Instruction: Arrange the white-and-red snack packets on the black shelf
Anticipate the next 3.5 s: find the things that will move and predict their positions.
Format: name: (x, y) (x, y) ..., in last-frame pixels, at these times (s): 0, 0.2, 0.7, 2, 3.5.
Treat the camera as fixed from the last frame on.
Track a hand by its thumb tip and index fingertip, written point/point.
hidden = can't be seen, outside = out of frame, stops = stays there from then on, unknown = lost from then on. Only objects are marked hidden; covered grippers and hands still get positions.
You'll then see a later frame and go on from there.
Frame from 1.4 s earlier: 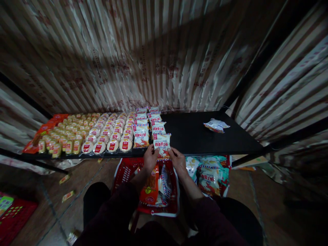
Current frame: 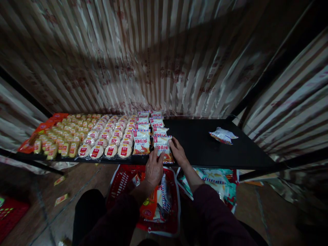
left hand: (160, 162)/(164, 153) (161, 161)/(163, 152) (161, 158)/(164, 148) (162, 156)/(162, 144) (162, 157)/(163, 145)

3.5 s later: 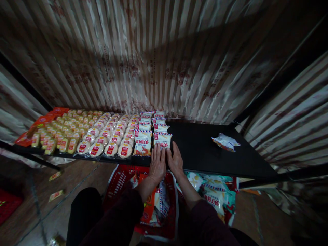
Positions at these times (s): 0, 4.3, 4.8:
orange snack bag: (148, 206) (131, 201) hidden
left hand: (163, 159)/(164, 147) (129, 191)/(134, 191) unknown
right hand: (168, 149)/(172, 142) (147, 194)/(145, 186) (144, 195)/(143, 190)

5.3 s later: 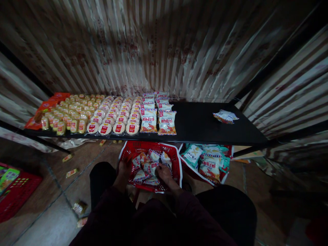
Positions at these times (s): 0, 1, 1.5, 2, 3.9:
right hand: (158, 167)/(155, 165) (158, 167)/(155, 166) (159, 167)/(156, 167) (161, 165)/(158, 165) (158, 162)/(157, 158)

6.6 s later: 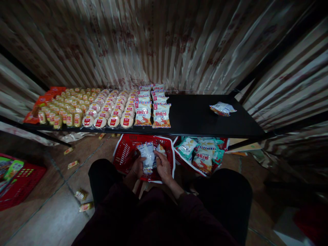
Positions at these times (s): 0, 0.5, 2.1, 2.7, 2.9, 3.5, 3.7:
white-and-red snack packet: (147, 156) (147, 157) (156, 154) (170, 142) (176, 136) (187, 117) (189, 112)
right hand: (157, 158)/(154, 152) (155, 160)/(152, 153) (160, 159)/(158, 152) (171, 149)/(170, 143) (177, 143)/(175, 138) (189, 123)/(187, 121) (190, 118)/(188, 117)

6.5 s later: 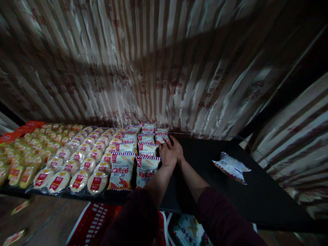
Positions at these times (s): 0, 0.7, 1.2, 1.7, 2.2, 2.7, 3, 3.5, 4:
white-and-red snack packet: (231, 167) (231, 167) (198, 177) (184, 205) (181, 218) (185, 217) (185, 220) (186, 223) (186, 224)
left hand: (169, 144)/(169, 143) (180, 178)/(183, 173) (177, 188)/(178, 181) (169, 211)/(173, 208) (165, 210)/(170, 200) (183, 233)/(175, 201) (181, 237)/(177, 205) (180, 242)/(178, 210) (183, 245)/(178, 213)
right hand: (166, 141)/(167, 137) (197, 162)/(196, 151) (188, 190)/(185, 177) (183, 232)/(171, 211) (180, 244)/(182, 224) (194, 239)/(191, 227) (198, 237)/(193, 226) stops

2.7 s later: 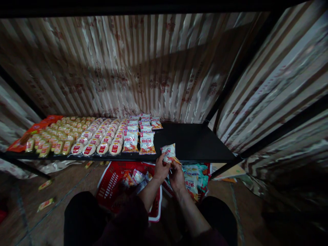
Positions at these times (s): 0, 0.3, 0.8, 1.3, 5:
white-and-red snack packet: (170, 155) (170, 157) (171, 159) (170, 159) (169, 164)
right hand: (174, 162)/(173, 160) (176, 161)/(174, 161) (176, 164)/(175, 164) (176, 165)/(174, 164) (164, 172)/(173, 162)

